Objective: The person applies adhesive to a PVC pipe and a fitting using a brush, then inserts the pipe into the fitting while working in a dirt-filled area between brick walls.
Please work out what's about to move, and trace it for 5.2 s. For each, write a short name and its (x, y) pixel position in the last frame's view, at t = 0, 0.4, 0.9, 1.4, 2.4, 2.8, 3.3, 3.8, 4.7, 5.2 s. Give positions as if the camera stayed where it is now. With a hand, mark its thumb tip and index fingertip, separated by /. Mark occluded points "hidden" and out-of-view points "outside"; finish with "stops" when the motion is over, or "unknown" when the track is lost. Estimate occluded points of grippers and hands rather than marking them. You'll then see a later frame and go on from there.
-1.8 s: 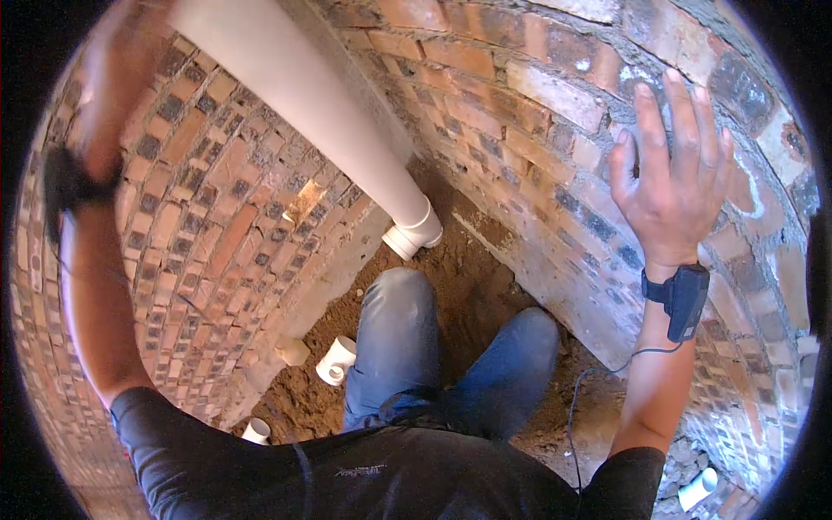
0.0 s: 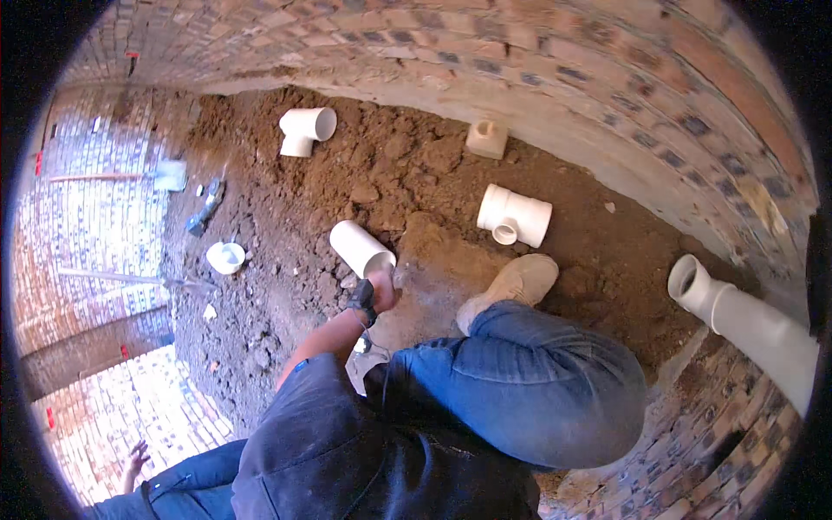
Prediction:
short white PVC pipe: (361, 248) (356, 253) (517, 243) (605, 265) (621, 307) (629, 262) (588, 217) (560, 226) (521, 218) (534, 208)
white PVC tee fitting with small side outlet: (514, 217) (514, 217) (514, 217) (514, 217) (503, 232) (530, 256) (538, 270) (527, 273) (490, 271) (494, 268)
left hand: (398, 285)/(388, 268) (348, 259)/(341, 254) (458, 202)/(471, 191) (549, 220)/(555, 218) (469, 187)/(484, 198) (524, 201)/(524, 173) (538, 217)/(542, 215) (512, 205)/(524, 219) (476, 235)/(485, 232) (484, 213)/(495, 226)

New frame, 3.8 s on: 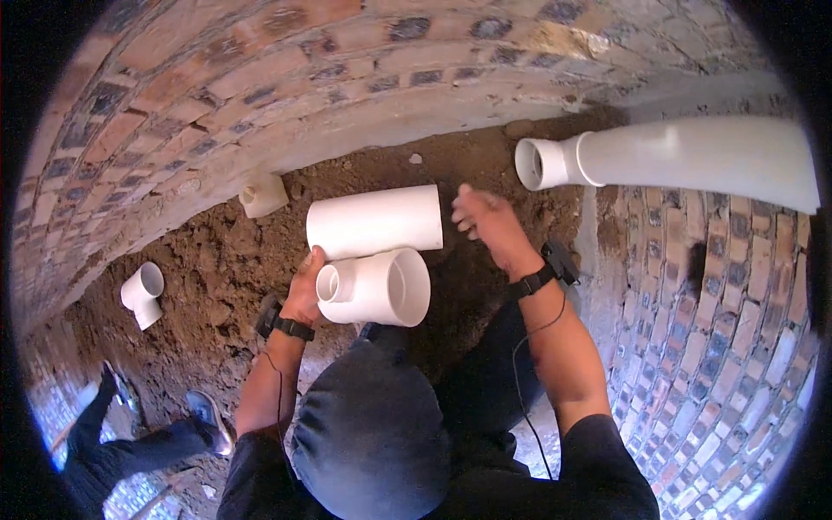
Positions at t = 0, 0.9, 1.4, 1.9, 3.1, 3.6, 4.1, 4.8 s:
short white PVC pipe: (374, 221) (333, 245) (338, 228) (267, 304) (499, 222) (548, 254) (575, 274) (578, 293)
white PVC tee fitting with small side outlet: (374, 287) (344, 308) (344, 305) (295, 352) (455, 269) (510, 298) (537, 318) (549, 327)
translucent plastic adhesive bottle: (263, 195) (263, 195) (263, 195) (263, 195) (589, 361) (549, 364) (556, 366) (556, 366)
wooden-handled brush: hidden (248, 193) (248, 193) (248, 193) (599, 376) (553, 376) (556, 376) (562, 387)
left hand: (317, 241)/(340, 241) (312, 288)/(320, 276) (303, 266)/(323, 266) (241, 347)/(261, 336) (469, 193)/(459, 199) (530, 233)/(517, 232) (570, 269)/(554, 256) (575, 277)/(561, 274)
right hand: (469, 185)/(462, 199) (363, 216)/(372, 221) (373, 184)/(372, 192) (295, 207)/(282, 170) (574, 370)/(597, 364) (538, 366)/(554, 371) (553, 378)/(570, 383) (566, 393)/(569, 389)

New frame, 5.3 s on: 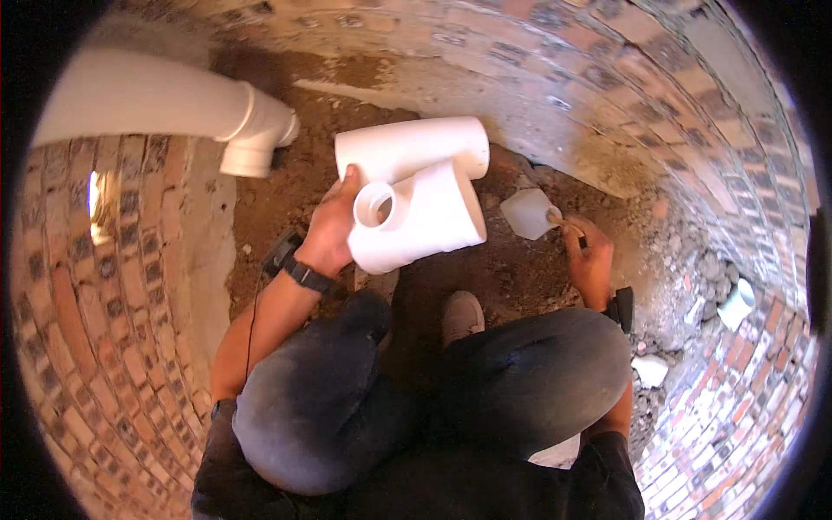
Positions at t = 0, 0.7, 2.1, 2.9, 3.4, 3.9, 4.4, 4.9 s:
short white PVC pipe: (412, 146) (413, 157) (413, 129) (411, 134) (407, 127) (404, 127) (401, 138) (427, 161)
white PVC tee fitting with small side outlet: (416, 217) (405, 234) (412, 212) (408, 222) (405, 218) (405, 213) (401, 218) (413, 238)
wooden-handled brush: (562, 222) (575, 228) (511, 229) (520, 200) (515, 207) (516, 210) (589, 221) (560, 219)
left hand: (354, 164)/(381, 169) (339, 176)/(365, 174) (339, 156)/(361, 149) (335, 164)/(359, 157) (328, 161)/(353, 152) (328, 159)/(350, 150) (328, 165)/(352, 161) (352, 175)/(376, 175)
right hand: (569, 225)/(570, 216) (594, 228)/(592, 227) (541, 216)/(533, 212) (546, 213)/(542, 196) (538, 218)/(534, 206) (552, 223)/(540, 210) (619, 227)/(616, 222) (555, 218)/(555, 211)

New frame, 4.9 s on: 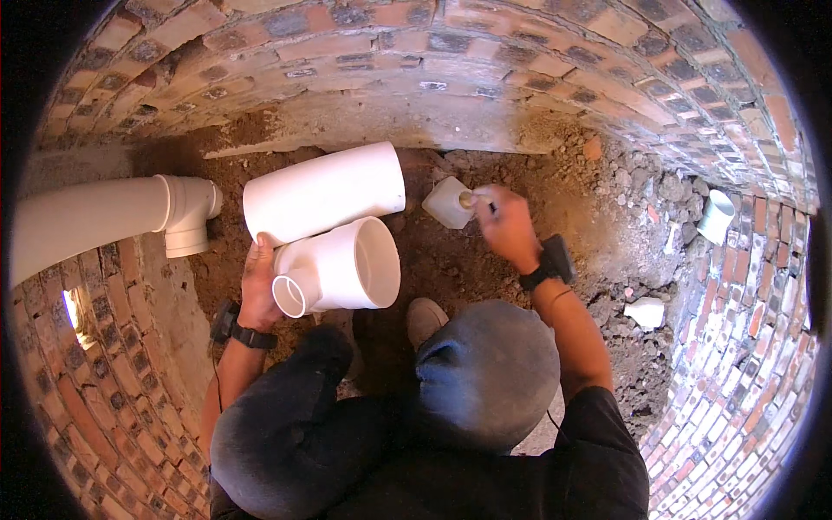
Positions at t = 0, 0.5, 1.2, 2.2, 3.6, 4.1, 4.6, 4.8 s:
short white PVC pipe: (325, 192) (342, 194) (329, 192) (322, 190) (311, 175) (327, 200) (317, 174) (329, 191)
white PVC tee fitting with small side outlet: (335, 268) (348, 267) (341, 274) (326, 298) (321, 277) (333, 291) (321, 280) (328, 297)
wooden-handled brush: (478, 199) (506, 202) (447, 189) (445, 162) (444, 183) (446, 151) (457, 189) (457, 152)
left hand: (260, 231)/(286, 222) (279, 225)/(302, 218) (267, 231)/(296, 223) (243, 237)/(279, 224) (238, 228)/(277, 216) (254, 234)/(284, 223) (239, 228)/(284, 217) (245, 233)/(285, 221)
right hand: (470, 201)/(469, 194) (550, 193)/(541, 193) (493, 169)/(484, 169) (483, 146)/(469, 148) (489, 174)/(479, 170) (517, 124)/(497, 127) (492, 182)/(484, 177) (496, 143)/(480, 141)

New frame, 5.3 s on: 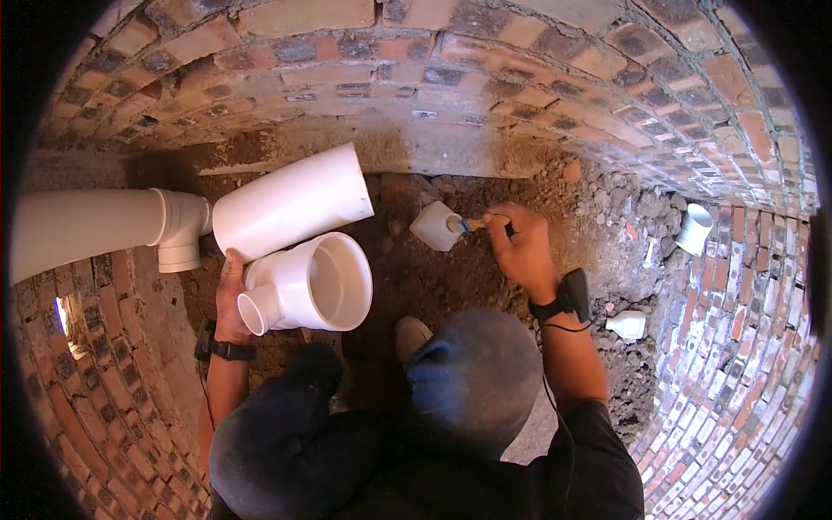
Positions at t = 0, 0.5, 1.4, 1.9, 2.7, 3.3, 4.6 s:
short white PVC pipe: (293, 201) (329, 215) (365, 173) (363, 194) (391, 173) (380, 180) (252, 201)
white PVC tee fitting with small side outlet: (307, 285) (315, 302) (249, 264) (215, 278) (256, 241) (257, 245) (203, 300)
wooden-handled brush: (473, 225) (466, 225) (454, 225) stops
left hand: (232, 247)/(256, 233) (267, 244)/(282, 241) (192, 264)/(198, 250) (173, 267)/(179, 251) (187, 250)/(187, 224) (209, 280)/(199, 225) (165, 321)/(190, 299)
right hand: (492, 216)/(491, 214) (424, 203)/(412, 155) (459, 136)/(454, 133) (497, 153)/(478, 146) (490, 106)/(465, 112) (454, 105)/(433, 121) (497, 256)/(504, 223)

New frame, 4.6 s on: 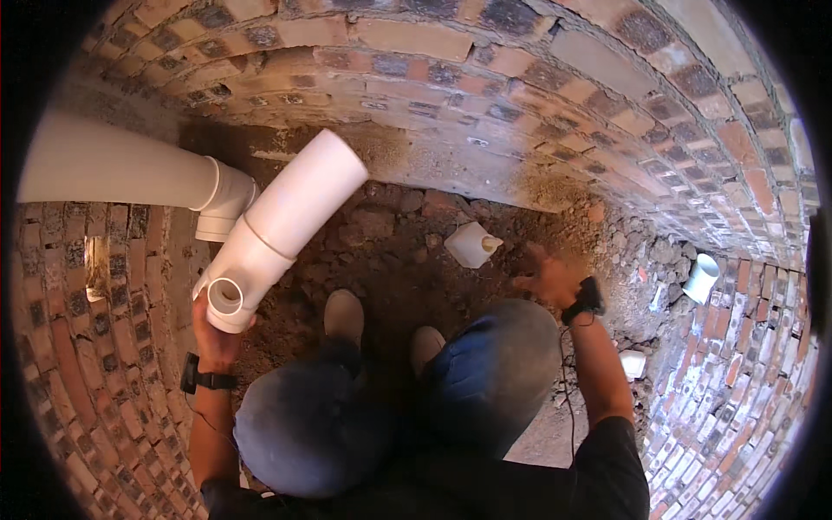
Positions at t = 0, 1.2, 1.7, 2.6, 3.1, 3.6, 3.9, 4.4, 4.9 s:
short white PVC pipe: (308, 190) (196, 369) (226, 326) (244, 318) (248, 319) (248, 312) (248, 310) (247, 312) (239, 319)
white PVC tee fitting with small side outlet: (242, 272) (216, 446) (216, 401) (229, 389) stops
translucent plastic adhesive bottle: (471, 244) (366, 199) (330, 200) (316, 184) (313, 190) (329, 185) (328, 185) (332, 185) (303, 196)
wooden-handled brush: (491, 242) (374, 169) (338, 178) (320, 169) (317, 177) (342, 173) (344, 173) (341, 172) (314, 181)
left hand: (200, 283)/(228, 269) (207, 471)/(213, 453) (199, 424)/(207, 408) (210, 410)/(218, 398) (213, 408)/(223, 395) (216, 404)/(223, 390) (217, 403)/(223, 390) (214, 402)/(223, 389) (218, 408)/(218, 395)
right hand: (519, 280)/(530, 251) (388, 201)/(382, 165) (352, 206)/(350, 168) (328, 191)/(326, 162) (328, 196)/(322, 165) (337, 198)/(342, 157) (335, 197)/(338, 161) (337, 198)/(341, 170) (339, 210)/(331, 189)

